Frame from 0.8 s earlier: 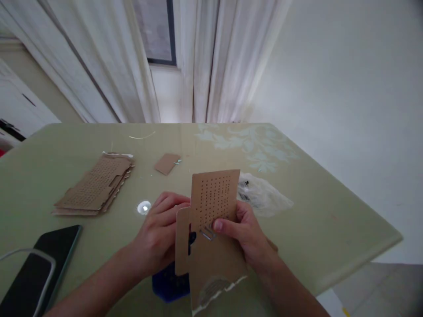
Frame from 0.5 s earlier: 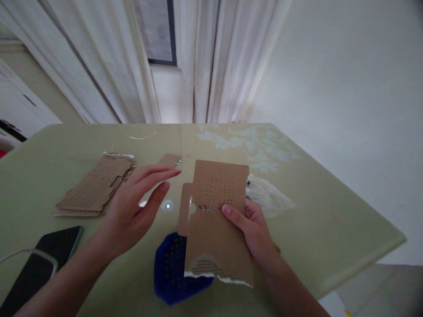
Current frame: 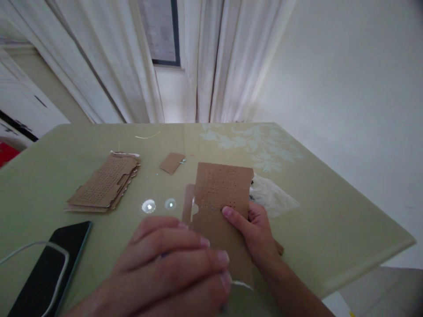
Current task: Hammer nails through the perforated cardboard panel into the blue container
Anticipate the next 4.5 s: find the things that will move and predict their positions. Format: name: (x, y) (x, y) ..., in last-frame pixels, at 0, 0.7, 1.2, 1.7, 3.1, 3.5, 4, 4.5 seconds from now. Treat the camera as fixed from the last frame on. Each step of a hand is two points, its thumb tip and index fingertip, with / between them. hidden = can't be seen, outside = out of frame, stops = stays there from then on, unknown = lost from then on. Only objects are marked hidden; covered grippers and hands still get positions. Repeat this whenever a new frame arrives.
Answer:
perforated cardboard panel: (219, 220) (220, 220) (217, 236) (214, 235) (217, 223) (215, 225) (208, 239) (211, 237)
first small bunch of steel nails: (178, 210) (153, 193) (149, 192) stops
second small bunch of steel nails: (215, 220) (215, 220) (215, 220) (215, 220) (149, 190) (152, 190) (155, 191) (155, 191)
left hand: (200, 258)/(222, 250) (150, 189)/(145, 193) unknown
right hand: (225, 209)/(224, 207) (226, 204)/(223, 202) (226, 217)/(218, 208) (221, 216)/(217, 206) (224, 206)/(223, 202) (228, 210)/(224, 202) (224, 223)/(216, 210) (227, 217)/(221, 204)

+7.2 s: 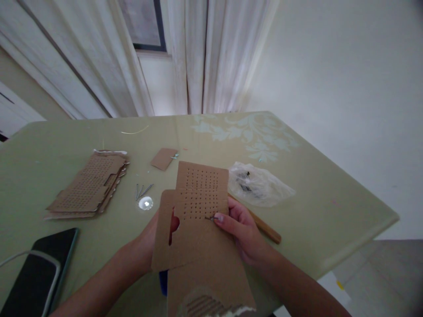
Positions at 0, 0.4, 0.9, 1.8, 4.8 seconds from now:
perforated cardboard panel: (199, 237) (209, 230) (206, 220) (202, 228) (210, 223)
third small bunch of steel nails: (210, 217) (210, 217) (208, 224) (205, 238) (136, 190)
right hand: (215, 217)/(208, 204) (223, 214)/(221, 201) (215, 228)/(212, 219) (213, 227)/(210, 221) (222, 207)/(220, 199)

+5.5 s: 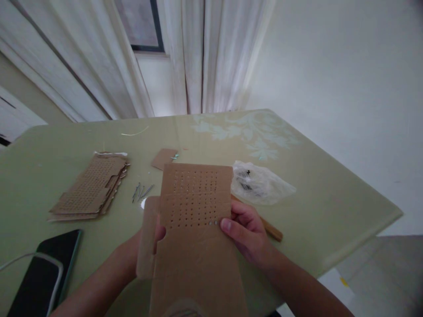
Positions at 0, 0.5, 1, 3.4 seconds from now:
perforated cardboard panel: (194, 241) (189, 247) (196, 232) (206, 223)
right hand: (223, 223)/(210, 214) (218, 227)/(208, 220) (222, 215)/(216, 205) (223, 202)/(219, 196)

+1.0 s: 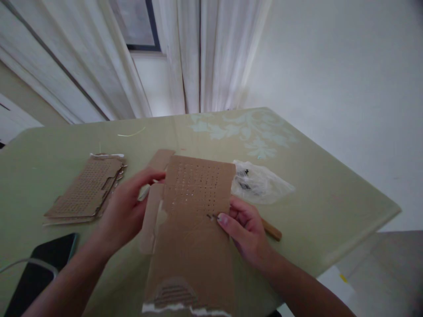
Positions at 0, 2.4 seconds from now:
perforated cardboard panel: (193, 234) (204, 225)
right hand: (220, 216)/(213, 206) (221, 203)/(216, 196)

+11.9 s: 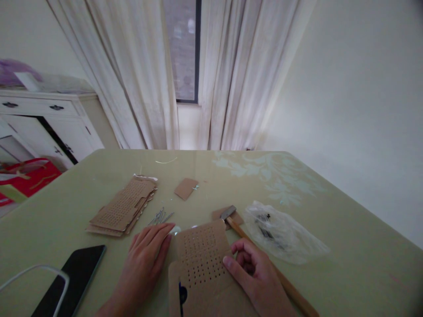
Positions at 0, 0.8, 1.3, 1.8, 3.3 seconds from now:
left hand: (166, 238)/(173, 227) (174, 267)/(175, 260) (155, 231)/(159, 217) (151, 233)/(155, 233) (145, 236)/(149, 239)
right hand: (222, 254)/(228, 258) (222, 264)/(223, 257) (221, 269)/(219, 255) (239, 238)/(240, 228) (238, 237)/(234, 228)

